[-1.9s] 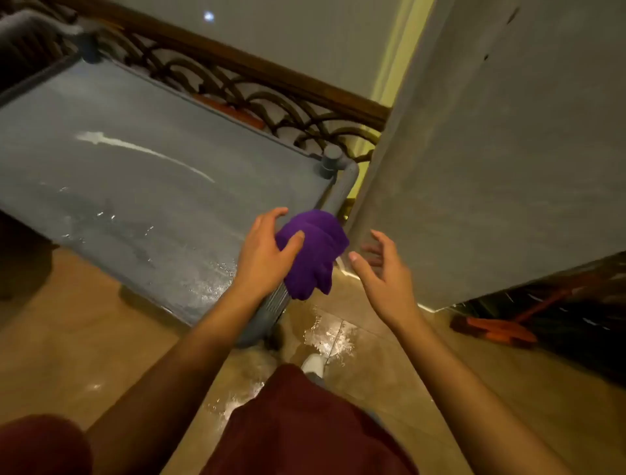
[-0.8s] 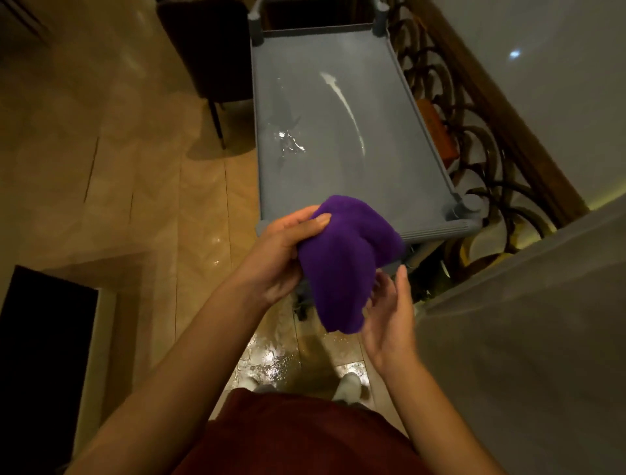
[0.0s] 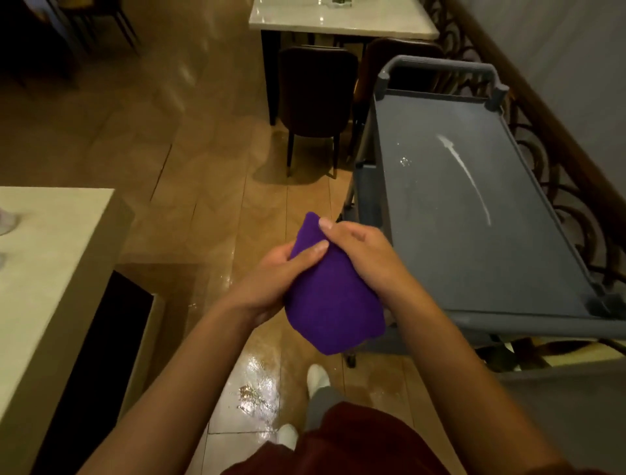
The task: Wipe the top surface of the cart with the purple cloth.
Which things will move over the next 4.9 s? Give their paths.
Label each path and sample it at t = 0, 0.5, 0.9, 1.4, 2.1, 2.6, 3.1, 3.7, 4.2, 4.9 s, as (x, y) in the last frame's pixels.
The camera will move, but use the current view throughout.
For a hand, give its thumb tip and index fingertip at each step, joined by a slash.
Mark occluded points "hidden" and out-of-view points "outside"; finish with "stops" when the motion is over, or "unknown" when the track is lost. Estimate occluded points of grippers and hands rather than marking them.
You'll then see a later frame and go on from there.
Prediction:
purple cloth: (332, 292) (348, 148) (385, 125) (419, 109) (518, 238) (513, 242) (486, 178) (447, 118) (423, 104) (400, 128)
left hand: (326, 243)/(335, 241) (346, 139)/(345, 132) (385, 94)/(386, 91) (436, 105)/(450, 107) (471, 145)/(489, 137) (420, 129)/(432, 119) (415, 118)/(428, 109) (393, 118)/(411, 104) (384, 112)/(392, 101) (377, 117)/(383, 97)
right hand: (323, 219)/(315, 236) (358, 140)/(367, 138) (380, 127)/(399, 117) (401, 101)/(451, 98) (508, 236)/(538, 248) (508, 238)/(536, 248) (488, 176)/(511, 179) (442, 121)/(456, 119) (420, 105)/(426, 96) (402, 127)/(394, 125)

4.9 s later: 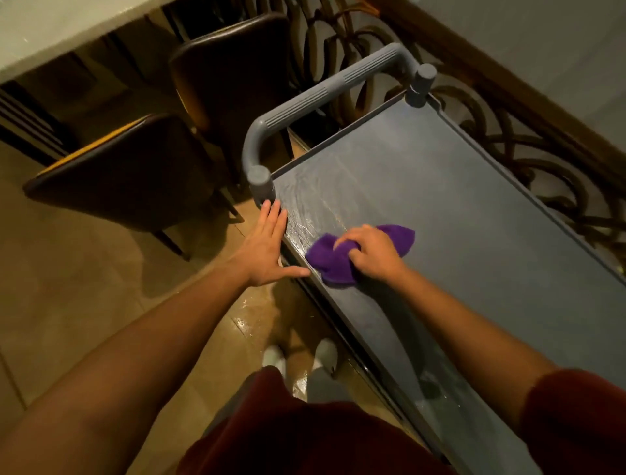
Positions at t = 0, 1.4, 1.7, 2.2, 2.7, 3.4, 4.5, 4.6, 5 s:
purple cloth: (350, 255) (406, 330) (472, 426) (520, 438) outside (534, 390) outside outside (309, 450)
left hand: (311, 272)/(284, 207) (371, 347)/(350, 333) (373, 356)/(351, 337) (476, 437)/(432, 389) (457, 438)/(421, 395) (473, 466)/(429, 424) outside outside (307, 463)/(310, 389)
right hand: (353, 252)/(335, 251) (419, 326)/(389, 328) (483, 435)/(456, 436) (565, 449)/(529, 425) outside (556, 400)/(523, 375) outside outside (291, 447)/(304, 403)

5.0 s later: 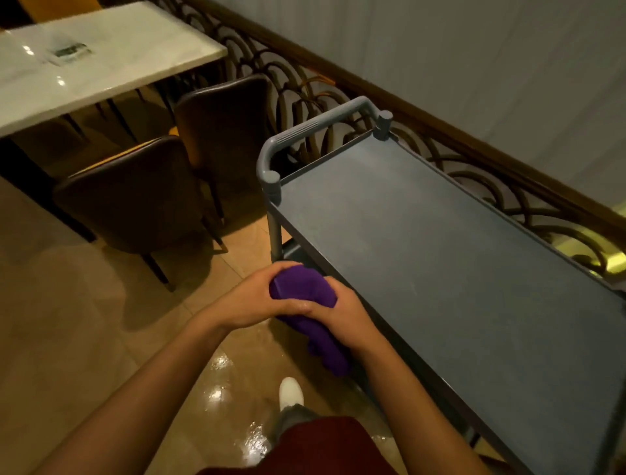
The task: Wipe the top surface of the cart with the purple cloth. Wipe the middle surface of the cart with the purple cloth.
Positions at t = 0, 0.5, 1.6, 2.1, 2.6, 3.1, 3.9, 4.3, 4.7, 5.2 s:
purple cloth: (309, 307) (297, 303) (374, 342) (393, 359) (439, 399) (382, 317) (408, 302) (375, 267) (353, 266) (342, 287)
left hand: (308, 302)/(306, 267) (284, 273)/(297, 267) (335, 290)/(340, 268) (337, 300)/(341, 276) (330, 292)/(333, 268) (319, 283)/(325, 266) (319, 279)/(321, 260) (307, 273)/(306, 256) (309, 271)/(312, 254) (326, 267)/(326, 255)
right hand: (296, 301)/(302, 282) (292, 288)/(305, 276) (374, 334)/(382, 330) (393, 352)/(412, 351) (443, 397)/(464, 403) (374, 316)/(390, 310) (407, 299)/(413, 301) (378, 269)/(386, 256) (356, 274)/(349, 262) (347, 273)/(357, 274)

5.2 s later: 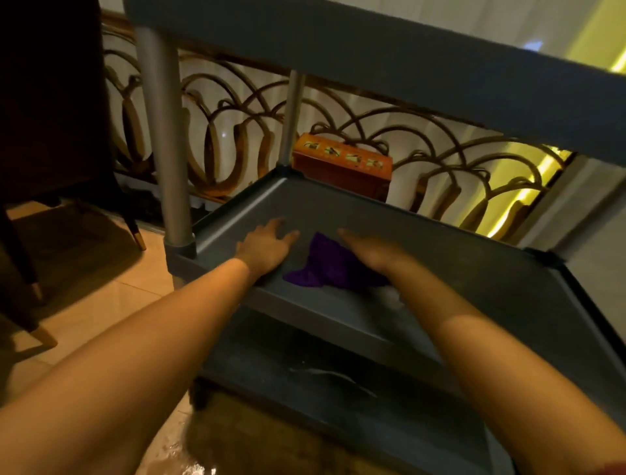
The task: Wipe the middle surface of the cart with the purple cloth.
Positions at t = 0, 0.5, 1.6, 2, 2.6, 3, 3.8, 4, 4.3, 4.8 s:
purple cloth: (332, 266) (322, 265) (347, 277) (433, 341) (413, 303) (453, 334) (520, 364) (585, 383) (445, 312) (368, 318)
left hand: (296, 234)/(282, 224) (289, 235)/(272, 243) (302, 263)/(294, 257) (306, 261)/(295, 262) (342, 283)/(328, 274) (348, 279)/(335, 269) (365, 293)/(343, 281) (365, 288)/(344, 280) (357, 282)/(346, 272) (385, 264)/(391, 275)
right hand: (339, 228)/(347, 239) (321, 247)/(336, 236) (336, 259)/(336, 270) (425, 328)/(439, 351) (419, 284)/(418, 298) (459, 296)/(460, 320) (542, 365)/(542, 350) (600, 365)/(608, 372) (438, 283)/(436, 293) (363, 286)/(376, 257)

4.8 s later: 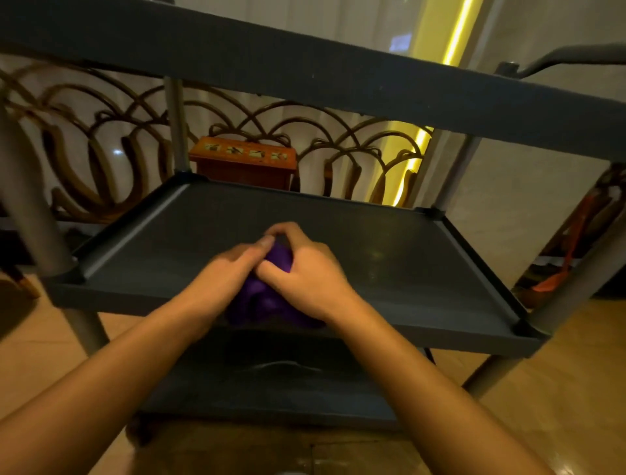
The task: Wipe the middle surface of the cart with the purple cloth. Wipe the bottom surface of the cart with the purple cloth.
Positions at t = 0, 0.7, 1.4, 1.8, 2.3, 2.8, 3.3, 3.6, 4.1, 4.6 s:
purple cloth: (266, 291) (301, 423) (279, 422) (365, 362) (366, 365) (270, 348) (200, 353) (227, 343) (176, 383) (197, 386)
left hand: (269, 238)/(281, 248) (302, 375)/(289, 385) (262, 406)/(267, 385) (205, 395)/(191, 362) (202, 400)/(184, 367) (184, 409)/(170, 366) (176, 422)/(159, 366) (172, 424)/(158, 370) (151, 356)/(142, 357) (174, 382)/(161, 360)
right hand: (254, 263)/(265, 236) (287, 422)/(305, 376) (265, 423)/(269, 396) (360, 354)/(370, 350) (368, 359)/(374, 342) (268, 352)/(274, 337) (209, 362)/(209, 345) (233, 331)/(235, 325) (184, 384)/(160, 383) (186, 382)/(217, 366)

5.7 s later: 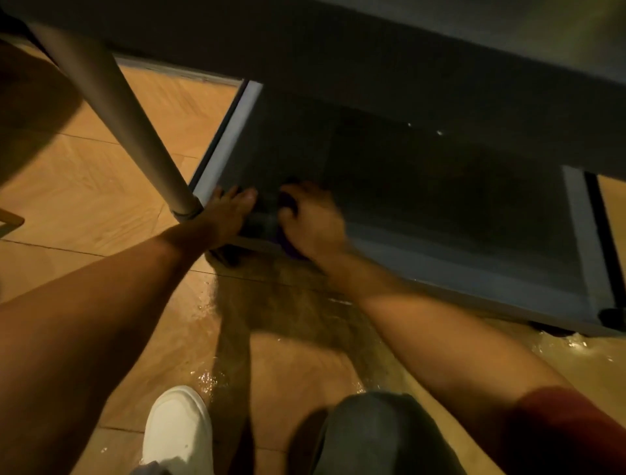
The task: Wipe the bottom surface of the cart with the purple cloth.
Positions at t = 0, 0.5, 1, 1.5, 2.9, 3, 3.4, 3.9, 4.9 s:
purple cloth: (291, 214) (406, 242) (454, 258) (448, 258) outside outside hidden hidden hidden
left hand: (246, 211)/(249, 186) (272, 229)/(260, 198) (303, 240)/(285, 211) (381, 280)/(368, 241) (581, 298)/(573, 324) outside unknown
right hand: (286, 213)/(283, 194) (407, 249)/(404, 234) (461, 278)/(459, 267) (457, 281)/(455, 264) outside outside unknown

